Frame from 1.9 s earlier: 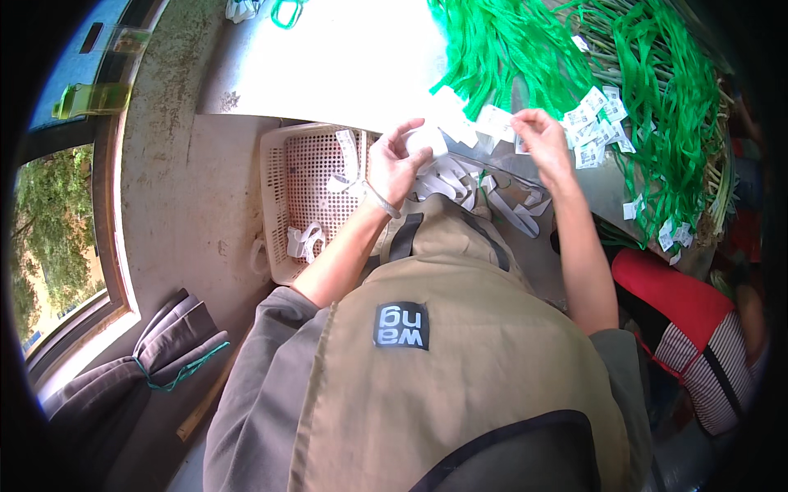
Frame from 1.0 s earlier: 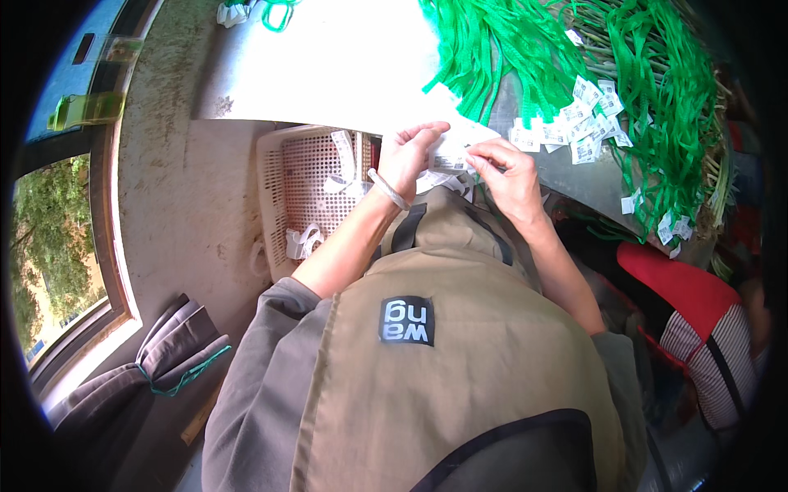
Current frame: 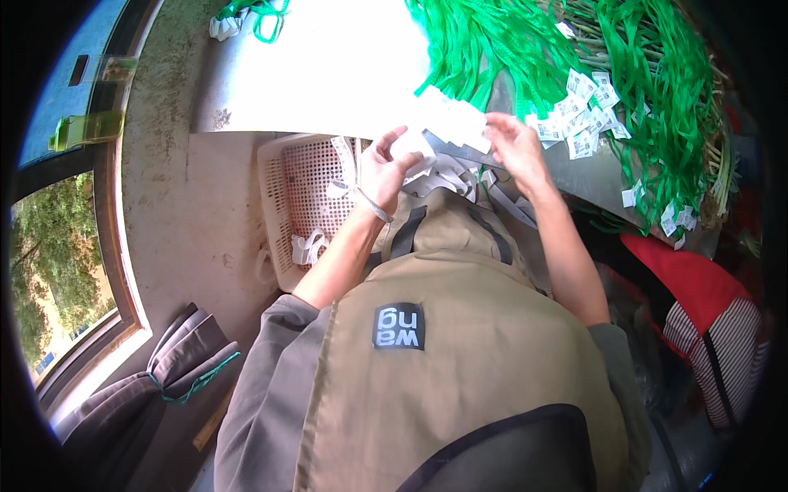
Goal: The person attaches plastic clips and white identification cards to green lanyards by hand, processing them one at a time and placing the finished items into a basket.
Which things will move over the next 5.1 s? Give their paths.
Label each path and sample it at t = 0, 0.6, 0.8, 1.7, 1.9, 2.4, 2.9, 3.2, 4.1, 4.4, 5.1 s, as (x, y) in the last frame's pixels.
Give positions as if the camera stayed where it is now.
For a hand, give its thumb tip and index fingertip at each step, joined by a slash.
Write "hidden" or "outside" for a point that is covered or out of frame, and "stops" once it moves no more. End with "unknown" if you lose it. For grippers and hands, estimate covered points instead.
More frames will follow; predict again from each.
white strip of printed labels: (414, 148) (448, 164) (445, 163) (449, 163) (447, 165) (418, 154) (425, 153) (444, 162) (411, 148) (438, 159) (417, 148)
white printed label: hidden hidden hidden hidden (452, 180) (432, 171) (487, 128) hidden hidden hidden hidden
white printed label: hidden hidden hidden hidden hidden hidden hidden hidden (470, 131) (576, 94) hidden
left hand: (420, 155)/(413, 133) (440, 146)/(449, 141) (436, 146)/(445, 142) (434, 152)/(443, 147) (435, 147)/(445, 145) (403, 137)/(413, 140) (418, 154)/(420, 141) (431, 145)/(444, 142) (420, 152)/(413, 131) (428, 142)/(434, 135) (390, 132)/(404, 135)
right hand: (486, 132)/(485, 126) (470, 177)/(469, 163) (466, 175)/(467, 169) (547, 136)/(554, 104) (472, 177)/(469, 163) (456, 177)/(455, 172) (502, 134)/(504, 124) (539, 135)/(545, 107) (486, 135)/(488, 128) (569, 107)/(573, 82) (461, 166)/(457, 162)

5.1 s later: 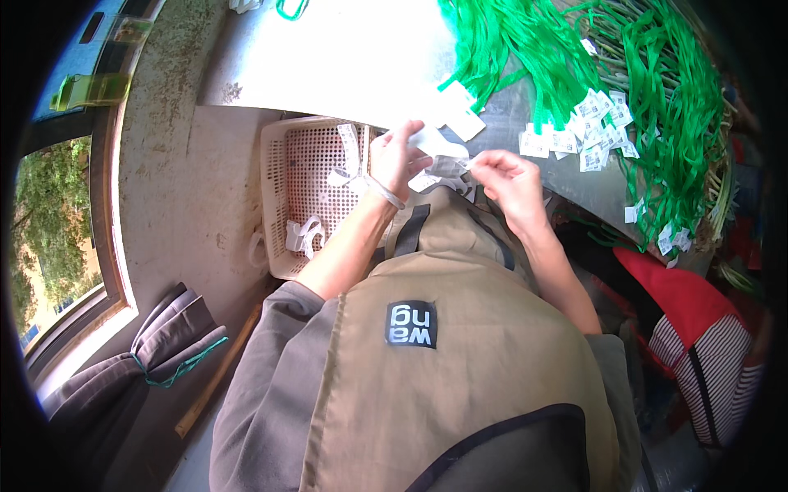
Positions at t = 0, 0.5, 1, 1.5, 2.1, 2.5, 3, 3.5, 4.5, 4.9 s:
white strip of printed labels: (436, 143) (443, 145) (461, 157) (420, 154) (437, 160) (437, 147) (461, 153) (428, 139) (448, 145) (420, 136)
white printed label: (451, 166) (510, 130) hidden hidden hidden hidden hidden hidden hidden hidden
white printed label: hidden hidden (466, 172) (489, 138) (500, 125) (477, 125) hidden hidden hidden hidden
white printed label: hidden hidden hidden hidden hidden hidden (461, 171) (447, 155) hidden hidden
white printed label: hidden hidden hidden hidden hidden hidden hidden hidden (452, 164) (434, 158)
left hand: (412, 123)/(424, 128) (438, 143)/(436, 131) (455, 132)/(461, 131) (414, 132)/(420, 135) (433, 142)/(439, 145) (442, 152)/(440, 135) (452, 139)/(458, 132) (410, 118)/(415, 122) (439, 130)/(448, 128) (403, 117)/(410, 115)
right hand: (480, 166)/(476, 161) (530, 136)/(533, 129) (484, 165)/(481, 152) (507, 144)/(505, 140) (516, 131)/(515, 130) (493, 137)/(492, 134) (493, 169)/(489, 151) (474, 154)/(473, 151) (470, 161)/(467, 147) (462, 159)/(462, 156)

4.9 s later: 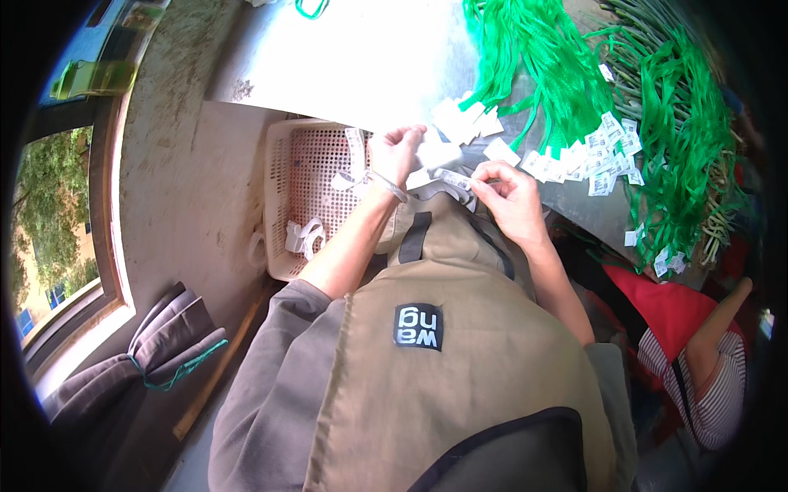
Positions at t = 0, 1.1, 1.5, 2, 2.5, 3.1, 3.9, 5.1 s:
white strip of printed labels: (437, 153) (482, 168) (492, 168) (489, 167) (493, 169) (462, 172) (469, 176) (456, 167)
white printed label: (454, 180) (498, 136) (492, 134) (492, 136) (493, 134) (623, 90) stops
white printed label: hidden hidden hidden hidden hidden hidden (468, 190) (513, 152)
left hand: (422, 132)/(427, 131) (495, 144)/(485, 146) (497, 150)/(498, 148) (497, 152)/(499, 146) (495, 153)/(496, 158) (453, 151)/(462, 147) (465, 164)/(464, 148) (448, 168)/(451, 152)
right hand: (480, 182)/(480, 179) (511, 147)/(540, 124) (528, 138)/(543, 123) (512, 138)/(518, 147) (513, 145)/(518, 117) (483, 187)/(491, 170) (487, 194)/(489, 179) (527, 154)/(528, 149)

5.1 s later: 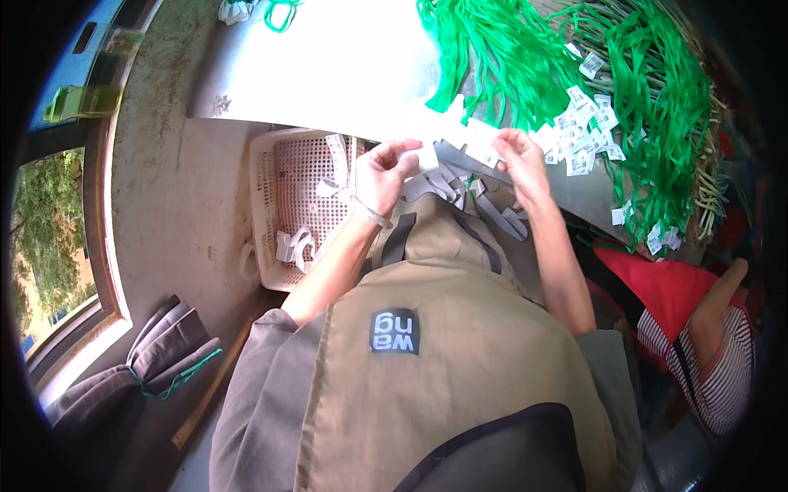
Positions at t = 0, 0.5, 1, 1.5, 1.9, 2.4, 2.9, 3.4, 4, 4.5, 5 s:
white strip of printed labels: (424, 157) (440, 165) (420, 150) (418, 149) (438, 159) (416, 153) (396, 146) (415, 154) (418, 152) (401, 144) (380, 138)
white printed label: hidden (443, 178) (439, 163) (519, 126) hidden hidden hidden hidden hidden hidden hidden
white printed label: hidden hidden hidden hidden (441, 172) (420, 166) (448, 122) (573, 91) hidden hidden hidden
white printed label: hidden hidden hidden hidden hidden hidden hidden hidden (419, 166) (401, 155) (448, 116)
left hand: (415, 160)/(418, 144) (425, 145)/(434, 140) (398, 136)/(404, 139) (410, 146)/(408, 128) (424, 143)/(433, 138) (408, 141)/(416, 133) (381, 130)/(388, 131) (401, 145)/(408, 135) (402, 139)/(411, 132) (390, 125)/(399, 123) (383, 146)/(372, 122)
right hand: (496, 139)/(498, 135) (463, 175)/(461, 161) (461, 166)/(459, 162) (534, 126)/(539, 119) (465, 173)/(462, 158) (437, 168)/(436, 156) (458, 129)/(456, 126) (565, 106)/(570, 80) (438, 165)/(436, 155) (419, 161)/(418, 153) (467, 122)/(465, 114)

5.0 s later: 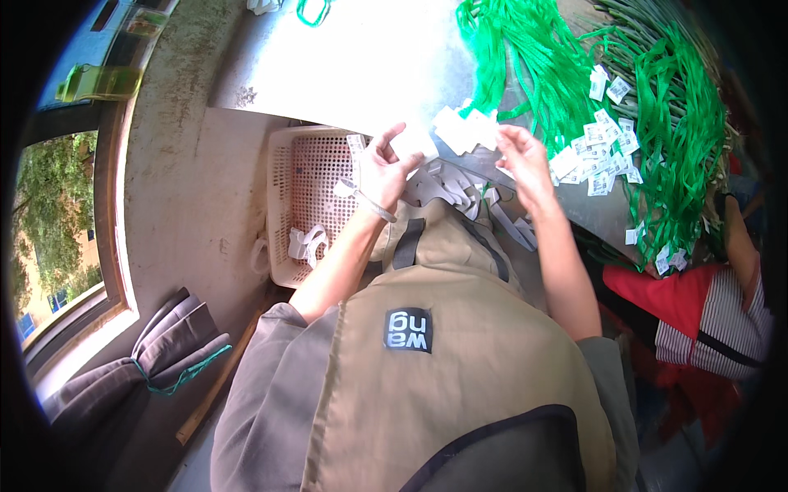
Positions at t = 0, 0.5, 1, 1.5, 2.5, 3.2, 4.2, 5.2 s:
white strip of printed labels: (416, 145) (452, 173) (431, 164) (402, 142) (410, 154) (454, 171) (415, 156) (455, 165)
white printed label: hidden (454, 187) (433, 174) (477, 120) hidden hidden hidden hidden
white printed label: hidden hidden hidden hidden hidden (454, 181) (459, 139) (602, 108)
left hand: (419, 154)/(408, 128) (441, 149)/(451, 144) (413, 134)/(430, 137) (401, 140)/(403, 127) (387, 134)/(397, 132) (443, 146)/(453, 140) (411, 148)/(407, 135) (448, 145)/(458, 139)
right hand: (501, 137)/(498, 129) (484, 178)/(482, 159) (456, 178)/(454, 172) (494, 130)/(494, 122) (466, 155)/(461, 153) (588, 137)/(597, 109) (485, 146)/(480, 140) (473, 178)/(471, 168)

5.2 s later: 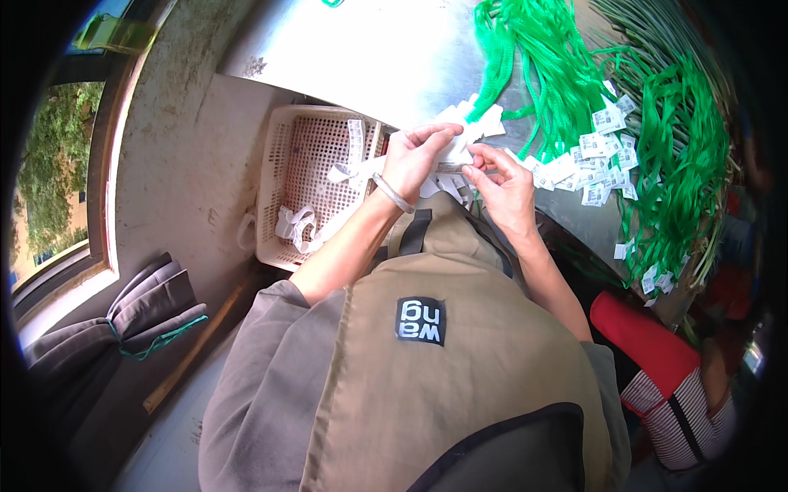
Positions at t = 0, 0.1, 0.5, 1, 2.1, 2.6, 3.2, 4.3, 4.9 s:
white strip of printed labels: (453, 154) (445, 151) (405, 138) (441, 153) (461, 173) (456, 179) (444, 161) (457, 163) (432, 145)
white printed label: (451, 166) (446, 163) (455, 128) (605, 119) (610, 122) (610, 122) (610, 122) hidden hidden
white printed label: hidden hidden hidden hidden hidden hidden (445, 170) (607, 117) (607, 117)
white printed label: hidden hidden hidden hidden hidden hidden hidden (460, 175) (435, 166)
left hand: (448, 133)/(459, 129) (445, 129)/(456, 126) (395, 116)/(400, 115) (432, 139)/(440, 133) (441, 108)/(438, 86) (445, 139)/(450, 121) (435, 137)/(438, 131) (450, 143)/(460, 138) (420, 124)/(428, 126)
right hand: (469, 169)/(469, 158) (464, 165)/(464, 156) (465, 148)/(461, 140) (591, 148)/(607, 115) (463, 234)/(452, 199) (480, 188)/(484, 155) (472, 181)/(470, 178) (482, 177)/(482, 163) (462, 169)/(458, 162)

